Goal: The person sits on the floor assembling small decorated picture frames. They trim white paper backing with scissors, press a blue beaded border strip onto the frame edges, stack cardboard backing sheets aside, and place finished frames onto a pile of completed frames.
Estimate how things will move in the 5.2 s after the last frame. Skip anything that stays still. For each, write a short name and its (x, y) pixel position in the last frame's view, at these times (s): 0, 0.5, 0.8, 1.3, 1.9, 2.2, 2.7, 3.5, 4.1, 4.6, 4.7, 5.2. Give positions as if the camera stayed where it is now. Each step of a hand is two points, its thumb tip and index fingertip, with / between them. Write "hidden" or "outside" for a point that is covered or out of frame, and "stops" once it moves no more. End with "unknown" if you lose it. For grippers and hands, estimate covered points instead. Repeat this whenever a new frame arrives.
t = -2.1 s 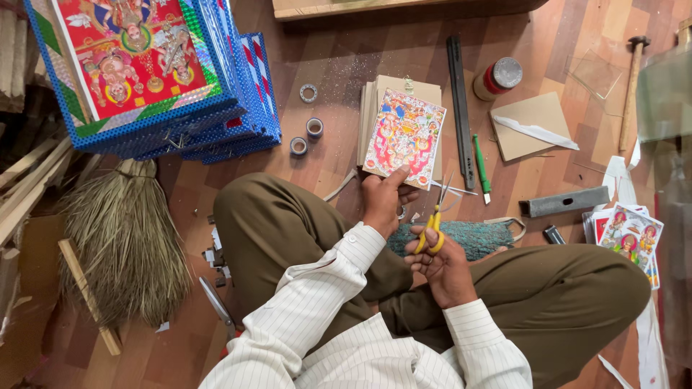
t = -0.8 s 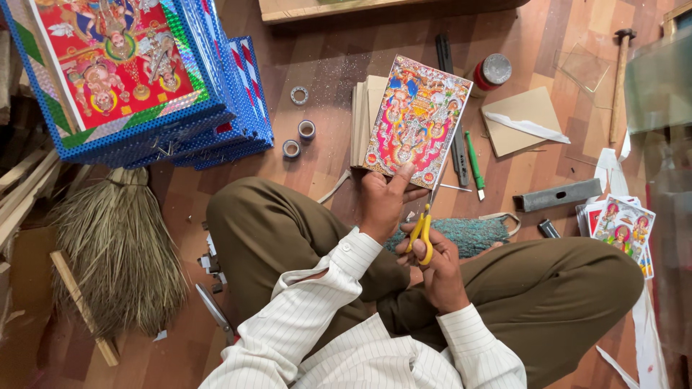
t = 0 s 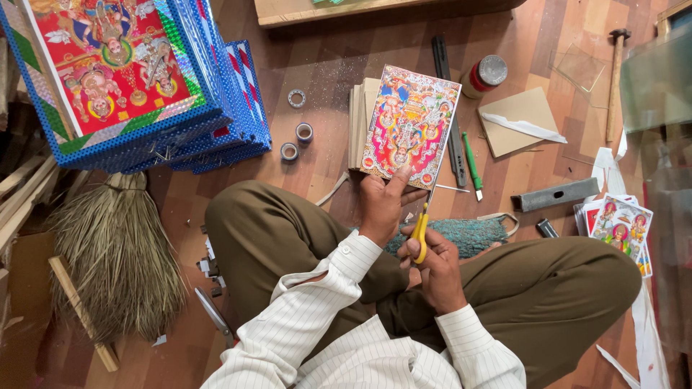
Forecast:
colourful deity picture print: (411, 126) (412, 127) (429, 135) (422, 134) (426, 146) (427, 144) (427, 146) (438, 154) (447, 162) (452, 169) (453, 171) (424, 144)
yellow-handled scissors: (424, 216) (423, 216) (436, 210) (432, 212) (440, 213) (440, 213) (439, 212) (452, 210) (470, 204) (477, 200) (479, 201) (466, 204)
left hand: (405, 166)/(414, 166) (404, 168)/(412, 166) (415, 177)/(424, 177) (409, 174)/(419, 175) (417, 185)/(423, 193) (417, 184)/(423, 193) (415, 184)/(420, 192) (424, 194)/(424, 205) (427, 201)/(426, 212) (429, 204)/(426, 215) (429, 206)/(426, 217) (404, 182)/(402, 187)
right hand: (414, 242)/(403, 230) (411, 242)/(404, 231) (426, 231)/(415, 220) (425, 236)/(411, 222) (432, 230)/(418, 210) (432, 228)/(419, 213) (427, 229)/(416, 217) (444, 219)/(430, 214) (459, 212)/(443, 212) (467, 210)/(450, 211) (470, 208)/(453, 210) (443, 214)/(441, 218)

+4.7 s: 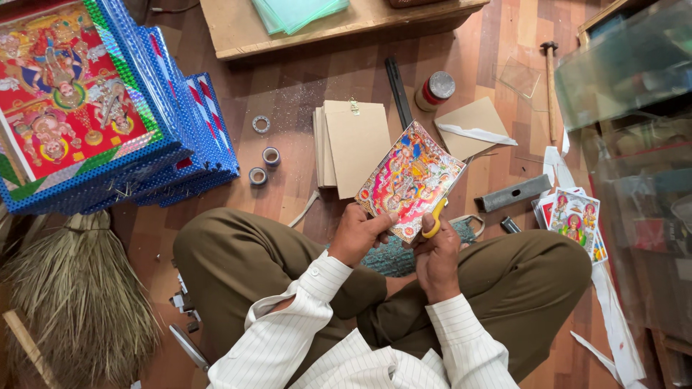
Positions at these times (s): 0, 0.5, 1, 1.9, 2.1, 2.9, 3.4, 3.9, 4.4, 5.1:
colourful deity picture print: (412, 180) (383, 158) (333, 165) (365, 160) (380, 158) (442, 111) (356, 159) stops
yellow-handled scissors: (440, 206) (431, 211) (413, 194) (417, 202) stops
brown cardboard backing sheet: hidden hidden (326, 164) (359, 160) (365, 159) (342, 143) hidden hidden hidden hidden
left hand: (394, 215)/(392, 226) (368, 195)/(368, 200) (306, 153)/(292, 139) (359, 205)/(348, 167) (359, 204)/(351, 164) (330, 175)/(317, 168) (344, 217)/(320, 180) (337, 205)/(331, 180) (340, 206)/(327, 170) (344, 202)/(321, 160)
right hand: (432, 214)/(417, 217) (410, 222)/(409, 226) (415, 207)/(428, 195) (388, 197)/(396, 178) (415, 180)/(422, 166) (480, 156)/(481, 142) (389, 179)/(391, 169) (373, 203)/(380, 175) (373, 200)/(382, 174) (375, 199)/(387, 168)

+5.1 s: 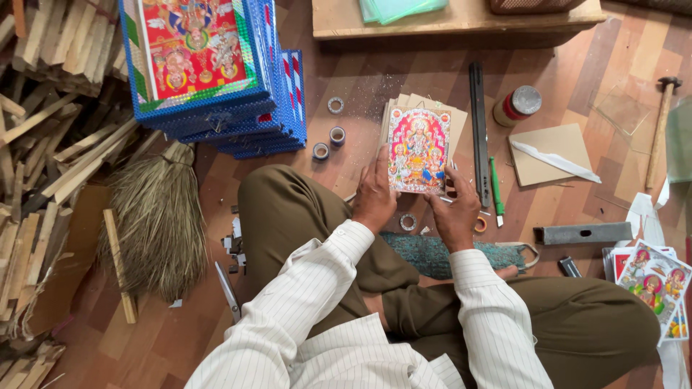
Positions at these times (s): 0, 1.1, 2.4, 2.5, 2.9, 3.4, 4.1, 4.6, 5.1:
small clear glass pane: hidden outside (419, 154) stops
left hand: (394, 190)/(383, 144) (397, 23)/outside (387, 189)/(386, 169) (386, 188)/(385, 166) (396, 197)/(391, 164) (396, 192)/(393, 167) (392, 190)/(383, 149) (399, 195)/(390, 154) (396, 192)/(389, 176)
right hand: (426, 195)/(446, 168) (488, 148)/(498, 133) (448, 177)/(453, 158) (446, 176)/(452, 158) (437, 193)/(447, 163) (438, 195)/(442, 174) (437, 195)/(443, 169) (440, 195)/(454, 162) (442, 195)/(452, 184)

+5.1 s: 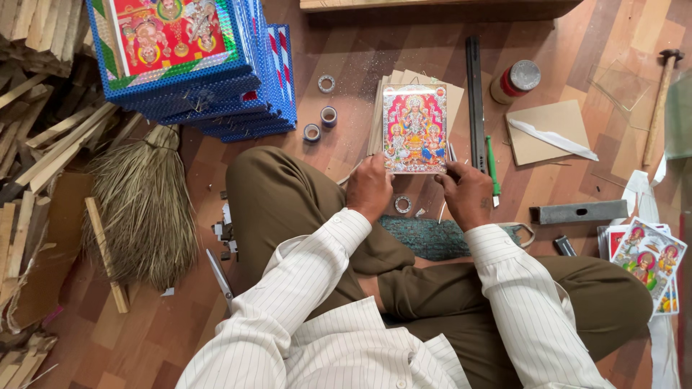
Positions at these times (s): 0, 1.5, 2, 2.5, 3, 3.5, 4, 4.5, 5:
roll of shiny blue border tape: (311, 134) (311, 134) (311, 134) (311, 134) (311, 134) (420, 178) (424, 182) (419, 188) (399, 196)
left hand: (390, 173)/(383, 157) (378, 140)/(382, 120) (376, 138)/(382, 119) (347, 148)/(331, 135) (329, 129)/(310, 121) (413, 194)/(413, 177) (424, 197)/(420, 178) (415, 201)/(416, 180) (411, 201)/(399, 194)
right hand: (438, 175)/(448, 164) (450, 158)/(447, 127) (451, 159)/(449, 128) (480, 159)/(483, 143) (481, 163)/(483, 151) (425, 200)/(428, 179) (434, 196)/(431, 175) (432, 192)/(431, 183) (426, 190)/(427, 189)

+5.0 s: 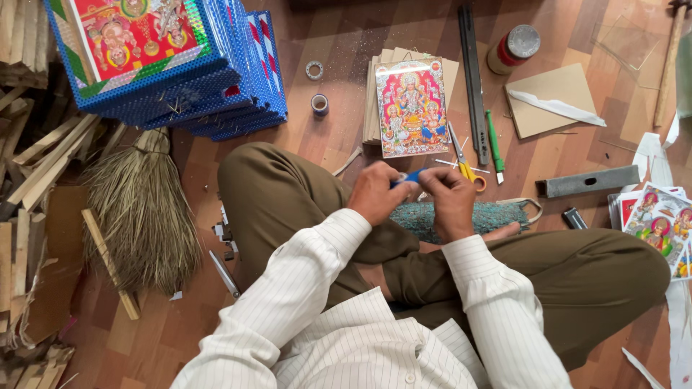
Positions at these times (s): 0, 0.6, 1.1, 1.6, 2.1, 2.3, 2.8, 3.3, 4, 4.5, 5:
roll of shiny blue border tape: (398, 182) (369, 161) (367, 159) (368, 158) (366, 158) (367, 158) hidden hidden (377, 151) hidden hidden
left hand: (411, 186)/(398, 180) (388, 160)/(370, 149) (388, 158)/(379, 154) (386, 158)/(378, 154) (386, 157)/(378, 154) (387, 155)/(379, 153) (386, 156)/(382, 157) (385, 154)/(382, 157) (384, 159)/(374, 129) (407, 156)/(397, 135) (411, 155)/(401, 131)
right hand: (426, 173)/(426, 172) (448, 156)/(449, 159) (448, 152)/(449, 155) unknown

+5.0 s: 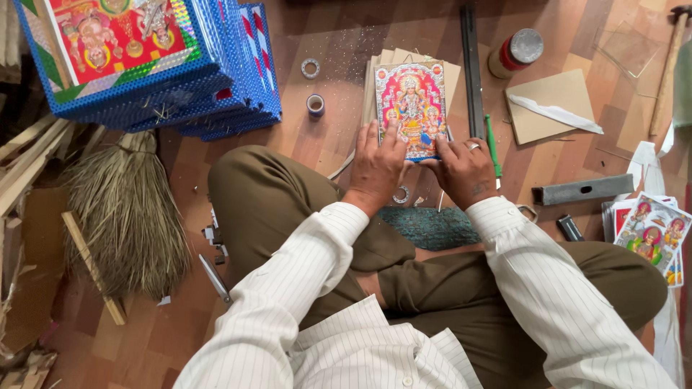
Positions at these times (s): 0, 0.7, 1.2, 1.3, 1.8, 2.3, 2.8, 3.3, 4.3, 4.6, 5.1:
colourful deity picture print: (411, 110) (411, 112) (414, 154) (417, 157) (446, 125) (436, 122) (436, 112) (422, 120) (429, 119) (443, 102) (414, 129)
brown cardboard backing sheet: hidden hidden (428, 138) (426, 139) hidden hidden hidden hidden (427, 118) (440, 100) hidden
small clear glass pane: (411, 110) (411, 112) (414, 154) (417, 157) (446, 125) (436, 122) (436, 112) (422, 120) (429, 119) (443, 102) (414, 129)
roll of shiny blue border tape: hidden hidden (421, 193) (459, 191) (478, 164) (496, 139) (493, 136) hidden hidden hidden (444, 182)
left hand: (410, 163)/(400, 138) (392, 151)/(396, 138) (396, 132)/(430, 80) (407, 143)/(424, 115) (427, 133)/(429, 115) (425, 127)/(423, 112) (425, 122)/(424, 106) (425, 124)/(416, 107) (386, 104)/(386, 95) (377, 114)/(367, 99) (379, 134)/(367, 123)
right hand: (424, 161)/(439, 136) (438, 150)/(442, 148) (440, 150)/(445, 133) (448, 155)/(449, 128) (481, 151)/(487, 134) (501, 108)/(492, 114) (514, 111)/(518, 107) (445, 120)/(443, 104) (489, 123)/(484, 107) (501, 117)/(502, 102) (455, 153)/(443, 153)

